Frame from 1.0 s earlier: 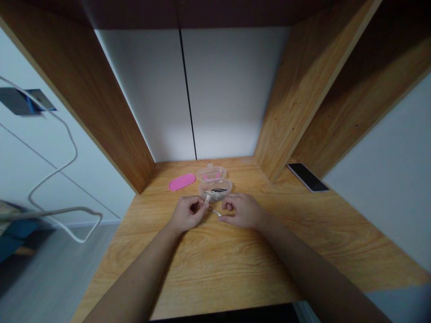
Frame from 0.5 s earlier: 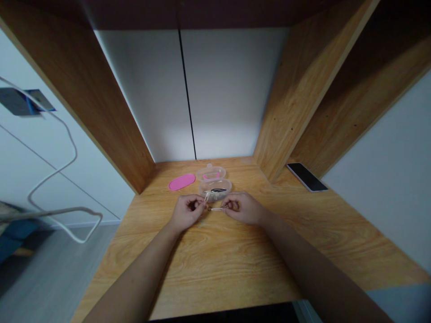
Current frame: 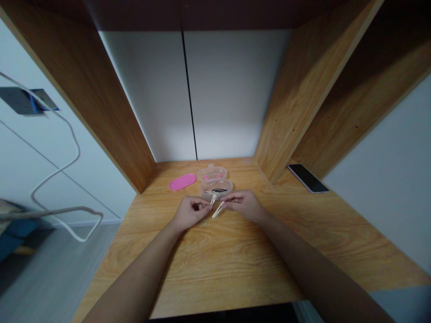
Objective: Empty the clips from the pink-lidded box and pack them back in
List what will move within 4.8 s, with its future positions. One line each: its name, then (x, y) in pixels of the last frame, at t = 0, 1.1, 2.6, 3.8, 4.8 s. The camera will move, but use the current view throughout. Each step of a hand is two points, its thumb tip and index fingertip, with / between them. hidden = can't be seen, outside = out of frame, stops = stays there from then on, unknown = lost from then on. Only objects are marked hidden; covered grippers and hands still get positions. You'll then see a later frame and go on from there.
pink oval tray lid: (183, 182) (183, 182) (183, 182) (179, 183) (201, 162)
left hand: (214, 207)/(212, 209) (217, 212)/(217, 210) (186, 184)/(191, 189) (209, 199)/(207, 194) (208, 200)/(207, 189)

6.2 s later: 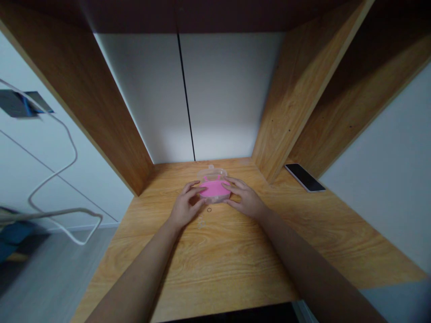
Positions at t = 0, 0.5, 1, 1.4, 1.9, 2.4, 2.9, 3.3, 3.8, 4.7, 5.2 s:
small black hair elastic: (209, 210) (209, 210) (209, 210) (209, 210) (209, 210) (209, 210) (209, 210) (209, 210) (209, 210) (214, 218) (213, 207)
left hand: (205, 199)/(207, 188) (205, 196)/(207, 191) (205, 194)/(200, 183) (205, 195)/(202, 189) (204, 194)/(202, 186) (201, 194)/(199, 186) (205, 198)/(200, 185) (196, 194)/(194, 185) (191, 207)/(192, 206) (205, 212)/(206, 212) (211, 209)/(206, 208)
right hand: (225, 200)/(220, 183) (226, 197)/(220, 188) (228, 189)/(224, 182) (227, 189)/(223, 186) (228, 189)/(223, 182) (227, 189)/(223, 181) (223, 198)/(222, 181) (228, 194)/(228, 178) (214, 214)/(211, 214) (219, 218)/(218, 219) (217, 208)/(215, 206)

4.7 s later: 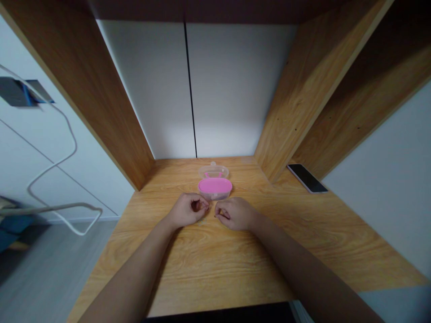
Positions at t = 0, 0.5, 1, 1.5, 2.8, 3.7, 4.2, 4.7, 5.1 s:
small black hair elastic: (215, 215) (214, 205) (213, 205) (212, 206) (214, 208) (216, 203) (214, 205) stops
left hand: (206, 209)/(207, 209) (212, 207)/(208, 206) (214, 209)/(207, 207) (214, 209)/(207, 206) (216, 214)/(208, 207) (212, 206)/(205, 202) (214, 210)/(207, 205) stops
right hand: (220, 216)/(219, 217) (218, 206)/(216, 204) (216, 206)/(215, 205) (217, 208)/(214, 205) (217, 209)/(215, 209) (218, 205)/(219, 206) (217, 206)/(216, 208) (216, 207)/(216, 210) (215, 208)/(213, 208)

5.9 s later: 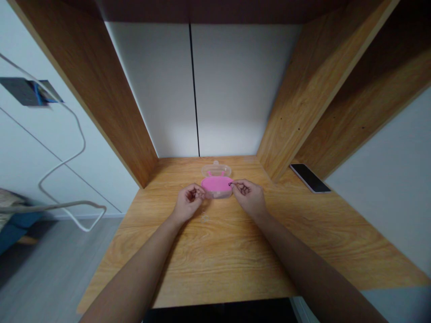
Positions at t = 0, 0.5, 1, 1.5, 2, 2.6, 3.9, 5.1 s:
left hand: (206, 197)/(204, 196) (195, 191)/(196, 188) (192, 191)/(194, 187) (190, 190)/(192, 186) (190, 189)/(192, 186) (193, 205)/(193, 205) (198, 218)/(201, 220) (205, 222)/(209, 214)
right hand: (232, 186)/(231, 187) (232, 187)/(231, 188) (232, 187)/(231, 188) (233, 186)/(232, 188) (234, 189)/(229, 185) (226, 206)/(219, 206) (212, 223)/(209, 212) (211, 224)/(205, 223)

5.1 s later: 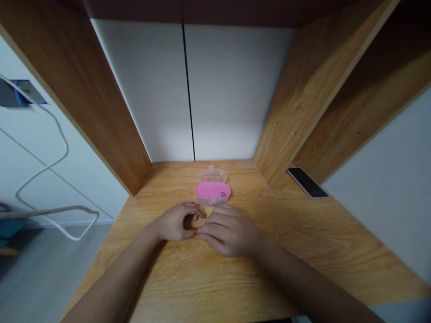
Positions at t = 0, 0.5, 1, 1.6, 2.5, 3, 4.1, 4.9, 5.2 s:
small pale pink hair elastic: hidden hidden hidden hidden hidden (210, 220) (214, 208) stops
left hand: (198, 232)/(203, 223) (200, 230)/(200, 221) (202, 228)/(202, 220) (198, 226)/(204, 220) (199, 230)/(203, 225) (198, 229)/(201, 230) (206, 220)/(208, 220) (202, 221)/(204, 221) (204, 224)/(208, 219)

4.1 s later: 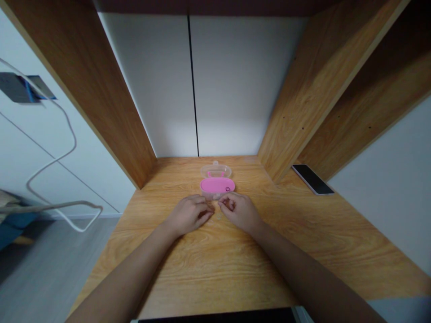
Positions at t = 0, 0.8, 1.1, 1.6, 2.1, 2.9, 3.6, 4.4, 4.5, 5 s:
small pale pink hair elastic: (219, 203) (220, 202) (220, 202) (220, 202) (225, 196) (217, 203) stops
small yellow hair elastic: hidden hidden hidden (213, 217) (210, 199) (212, 202) stops
left hand: (211, 214)/(212, 214) (207, 214)/(209, 215) (209, 217)/(212, 213) (212, 216)/(212, 217) (212, 200)/(208, 198) (215, 205)/(210, 201) (216, 207)/(212, 204) stops
right hand: (222, 204)/(220, 204) (223, 203)/(221, 203) (223, 204)/(221, 204) (223, 203)/(220, 202) (223, 194)/(223, 197) (216, 203)/(218, 204) stops

